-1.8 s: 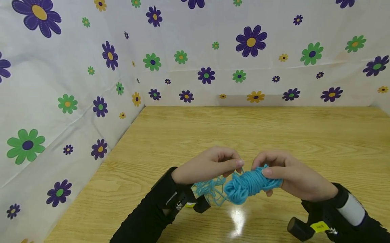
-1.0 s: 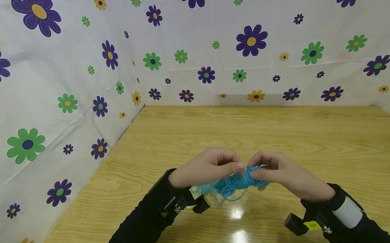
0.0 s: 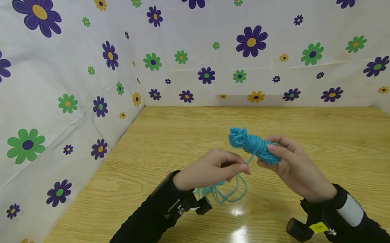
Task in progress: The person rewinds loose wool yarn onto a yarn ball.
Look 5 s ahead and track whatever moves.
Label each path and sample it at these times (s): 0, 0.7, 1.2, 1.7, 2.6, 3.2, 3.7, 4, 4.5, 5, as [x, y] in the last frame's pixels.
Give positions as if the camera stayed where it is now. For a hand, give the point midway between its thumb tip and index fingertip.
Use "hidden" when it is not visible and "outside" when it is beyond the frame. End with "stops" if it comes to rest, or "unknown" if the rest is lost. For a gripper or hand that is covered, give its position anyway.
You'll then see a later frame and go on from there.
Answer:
blue yarn ball with loose tail: [255, 145] [253, 166] [246, 185] [242, 190] [245, 154] [251, 145] [253, 148] [250, 163] [245, 187] [242, 179]
left hand: [238, 167] [229, 162] [230, 163] [232, 164] [238, 170] [238, 169] [235, 162] [228, 161] [229, 162] [232, 165]
right hand: [256, 143] [253, 155] [244, 169] [239, 175] [243, 151] [252, 144] [254, 145] [249, 153] [241, 170] [238, 166]

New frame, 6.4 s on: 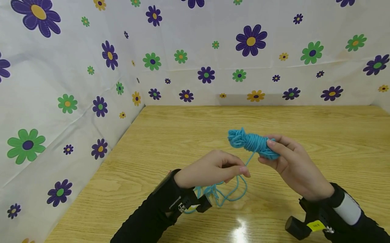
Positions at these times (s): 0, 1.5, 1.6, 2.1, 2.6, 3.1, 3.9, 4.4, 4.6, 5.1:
blue yarn ball with loose tail: [254, 143] [247, 179] [247, 179] [246, 172] [250, 151] [255, 140] [257, 165] [253, 174] [252, 176] [248, 170]
left hand: [238, 169] [229, 163] [229, 163] [230, 165] [232, 165] [236, 167] [230, 165] [229, 163] stops
right hand: [256, 140] [243, 161] [242, 162] [241, 159] [249, 144] [258, 138] [253, 150] [248, 156] [246, 157] [243, 157]

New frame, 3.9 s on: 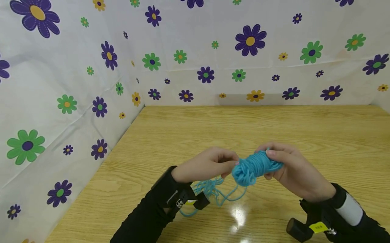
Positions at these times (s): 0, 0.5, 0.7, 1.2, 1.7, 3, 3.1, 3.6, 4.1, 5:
blue yarn ball with loose tail: [257, 165] [253, 174] [252, 176] [247, 170] [252, 152] [262, 159] [262, 163] [258, 177] [250, 179] [247, 149]
left hand: [230, 165] [228, 163] [228, 162] [228, 161] [230, 160] [231, 162] [230, 161] [228, 158] [225, 158] [232, 164]
right hand: [253, 150] [248, 156] [245, 157] [243, 157] [249, 145] [256, 145] [255, 148] [248, 158] [241, 162] [247, 146]

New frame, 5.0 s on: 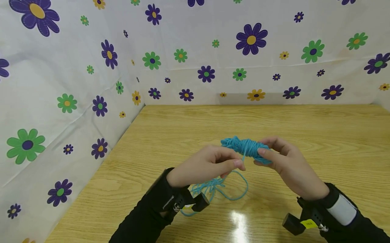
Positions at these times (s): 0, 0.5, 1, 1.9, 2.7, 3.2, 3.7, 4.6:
blue yarn ball with loose tail: [248, 148] [253, 144] [252, 159] [249, 171] [250, 150] [256, 143] [260, 157] [252, 177]
left hand: [233, 163] [238, 166] [229, 161] [224, 157] [228, 159] [232, 160] [230, 162] [225, 159]
right hand: [248, 145] [256, 142] [254, 149] [247, 157] [250, 146] [258, 142] [257, 145] [246, 159]

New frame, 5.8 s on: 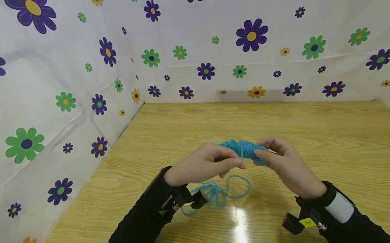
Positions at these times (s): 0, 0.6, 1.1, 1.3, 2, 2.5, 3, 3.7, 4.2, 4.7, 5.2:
blue yarn ball with loose tail: [246, 150] [252, 143] [254, 162] [253, 167] [247, 183] [244, 186] [241, 174] [246, 149] [257, 135] [263, 137] [267, 163]
right hand: [246, 146] [254, 142] [253, 149] [251, 153] [242, 164] [238, 169] [238, 162] [247, 145] [260, 135] [263, 136] [258, 147]

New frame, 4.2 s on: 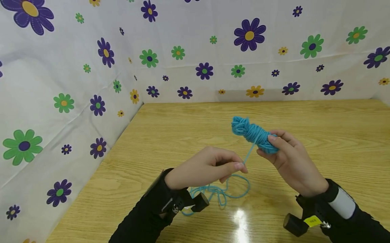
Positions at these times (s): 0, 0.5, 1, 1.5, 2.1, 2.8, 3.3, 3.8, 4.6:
blue yarn ball with loose tail: [255, 135] [261, 137] [265, 163] [257, 181] [247, 168] [249, 145] [250, 141] [253, 148] [249, 174]
left hand: [235, 165] [233, 163] [229, 158] [227, 156] [227, 159] [233, 163] [239, 169] [236, 166] [228, 155]
right hand: [258, 135] [261, 135] [256, 146] [246, 161] [242, 158] [249, 143] [255, 139] [257, 142] [246, 159]

